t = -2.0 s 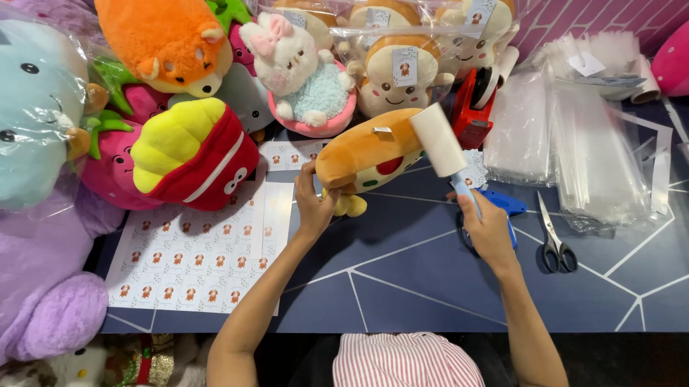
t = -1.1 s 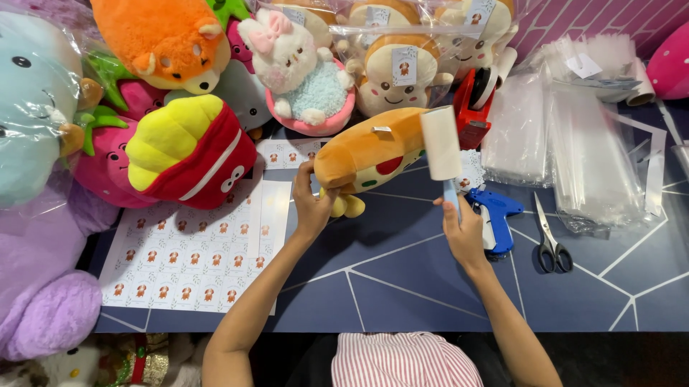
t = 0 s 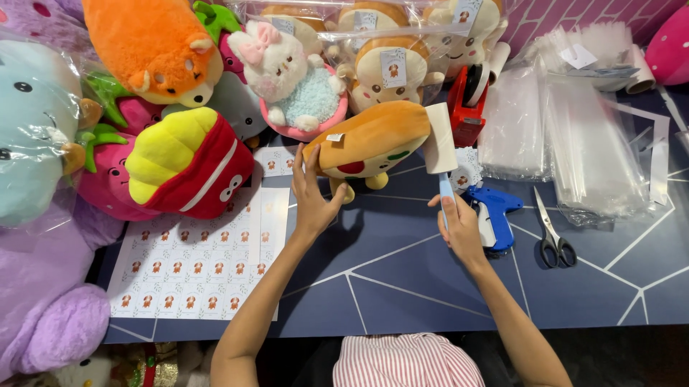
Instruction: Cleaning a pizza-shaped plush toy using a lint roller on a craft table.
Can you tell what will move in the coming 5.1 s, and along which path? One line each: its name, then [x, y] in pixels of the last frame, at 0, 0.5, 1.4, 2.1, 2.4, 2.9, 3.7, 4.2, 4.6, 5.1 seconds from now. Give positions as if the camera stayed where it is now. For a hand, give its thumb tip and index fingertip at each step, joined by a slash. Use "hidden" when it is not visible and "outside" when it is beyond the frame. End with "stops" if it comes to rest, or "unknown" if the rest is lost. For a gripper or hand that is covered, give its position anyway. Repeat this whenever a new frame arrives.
pizza-shaped plush toy: [367, 144] [365, 144] [387, 151] [380, 156] [395, 154] [386, 156] [385, 153] [365, 155] [376, 155] [377, 154]
lint roller with light blue handle: [441, 158] [417, 165] [439, 161] [415, 177] [454, 153] [431, 160] [440, 144] [402, 169] [431, 151] [432, 155]
left hand: [348, 183]/[317, 144] [371, 158]/[348, 108] [377, 169]/[363, 122] [367, 175]/[362, 133] [375, 176]/[373, 137] [380, 177]/[378, 137] [368, 162]/[352, 135] [359, 156]/[338, 126] [365, 159]/[346, 131] [364, 156]/[346, 130]
right hand: [447, 195]/[429, 208] [428, 201]/[413, 212] [441, 202]/[429, 207] [422, 217]/[418, 214] [457, 191]/[441, 202] [443, 202]/[432, 208] [444, 183]/[440, 192] [415, 208]/[407, 212] [436, 189]/[432, 197] [435, 190]/[426, 200]

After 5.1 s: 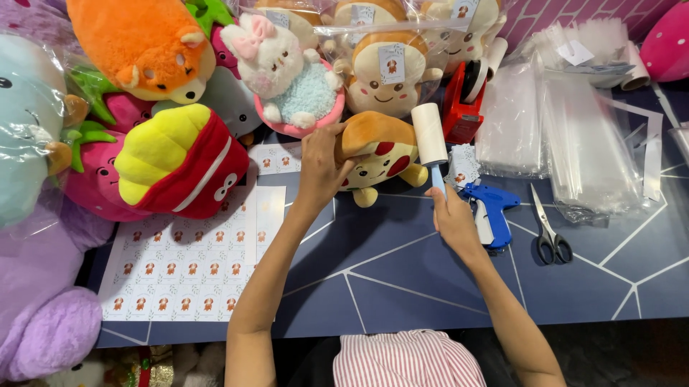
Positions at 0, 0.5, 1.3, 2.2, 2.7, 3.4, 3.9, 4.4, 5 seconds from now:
pizza-shaped plush toy: [378, 153] [372, 153] [380, 154] [370, 153] [370, 153] [365, 157] [376, 154] stops
lint roller with light blue handle: [433, 153] [414, 159] [437, 155] [413, 160] [416, 162] [405, 172] [430, 150] stops
right hand: [436, 188]/[426, 198] [422, 199]/[414, 203] [443, 188]/[435, 200] [422, 202]/[416, 207] [428, 199]/[427, 217] [427, 207]/[416, 211] [440, 188]/[427, 200] [437, 191]/[424, 201] [439, 188]/[430, 200]

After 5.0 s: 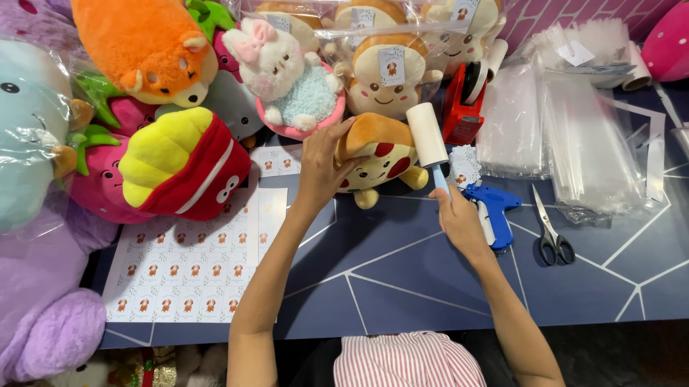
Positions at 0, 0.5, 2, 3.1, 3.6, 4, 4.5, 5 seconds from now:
pizza-shaped plush toy: [377, 154] [378, 154] [372, 154] [374, 154] [377, 154] [380, 155] [381, 155] [387, 141]
lint roller with light blue handle: [432, 152] [425, 154] [415, 163] [421, 157] [427, 154] [438, 159] [438, 154] [420, 163]
left hand: [367, 157]/[351, 120] [367, 157]/[351, 121] [365, 154]/[348, 118] [366, 155]/[349, 119] [365, 156]/[350, 120] [366, 157]/[352, 122] [360, 151]/[347, 116] [357, 147]/[338, 120]
right hand: [440, 189]/[431, 201] [435, 191]/[425, 202] [420, 202]/[424, 204] [429, 195]/[424, 202] [433, 191]/[431, 198] [437, 190]/[440, 205] [441, 189]/[437, 201] [427, 204]/[430, 196]

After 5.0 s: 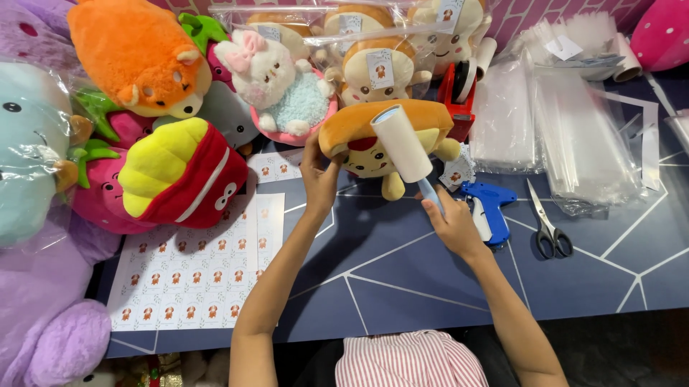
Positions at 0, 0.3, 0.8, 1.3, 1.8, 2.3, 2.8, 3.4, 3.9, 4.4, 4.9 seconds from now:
pizza-shaped plush toy: [377, 141] [378, 142] [373, 144] [357, 155] [354, 158] [357, 153] [352, 158] [353, 161] [352, 160] [359, 157] [359, 157]
lint roller with light blue handle: [411, 161] [420, 155] [454, 140] [421, 153] [412, 158] [416, 157] [399, 171] [402, 166] [403, 171] [415, 163] [413, 164]
left hand: [348, 148]/[328, 123] [346, 154]/[309, 101] [330, 180]/[325, 121] [333, 187]/[321, 122] [341, 191]/[330, 135] [343, 182]/[336, 119] [352, 180]/[345, 127] [346, 178]/[346, 131] [349, 178]/[346, 129] stops
right hand: [420, 201]/[423, 194] [431, 193]/[426, 196] [457, 179]/[438, 189] [430, 191]/[418, 201] [422, 193]/[419, 214] [425, 192]/[418, 205] [415, 209]/[406, 210] [414, 205]/[406, 215] [415, 210]/[403, 219] [423, 197]/[418, 215] [420, 201]/[415, 214]

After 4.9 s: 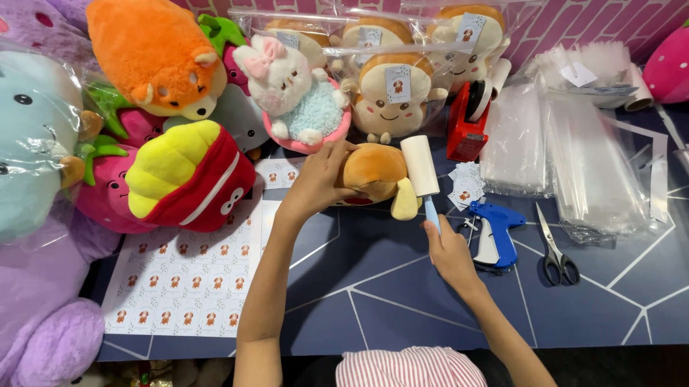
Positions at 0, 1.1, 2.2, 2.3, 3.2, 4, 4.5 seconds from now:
pizza-shaped plush toy: [371, 174] [369, 172] [363, 204] [361, 205] [372, 214] stops
lint roller with light blue handle: [424, 183] [420, 187] [438, 211] [430, 218] [431, 206] [422, 191] [422, 190]
left hand: [363, 198]/[361, 145] [358, 195]/[360, 144] [354, 160]/[346, 180] [357, 162]/[348, 183] [386, 224]/[365, 174] stops
right hand: [429, 221]/[422, 233] [428, 230]/[418, 233] [455, 254]/[441, 247] [448, 258]/[438, 248] [442, 243]/[447, 245] [434, 223]/[441, 225] [436, 220]/[441, 223]

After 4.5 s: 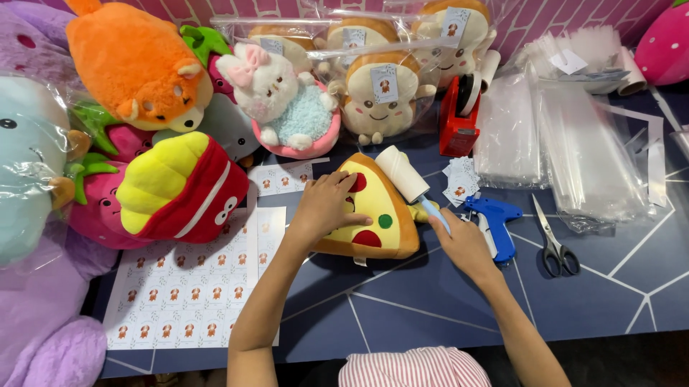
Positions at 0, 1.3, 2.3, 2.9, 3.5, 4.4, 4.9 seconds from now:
pizza-shaped plush toy: [364, 212] [365, 213] [354, 211] [354, 195] [358, 190] stops
lint roller with light blue handle: [413, 188] [426, 189] [421, 211] [426, 205] [429, 209] [431, 209] [434, 205]
left hand: [376, 224]/[354, 178] [375, 223]/[356, 178] [360, 216]/[348, 173] [356, 201]/[356, 150] [363, 199]/[348, 165] [326, 215]/[304, 183] [322, 228]/[307, 200]
right hand: [428, 218]/[435, 221] [434, 219]/[441, 228] [436, 248]/[434, 260] [433, 243]/[436, 251] [438, 248]/[439, 254] [438, 246]/[440, 252] [443, 241]/[437, 250]

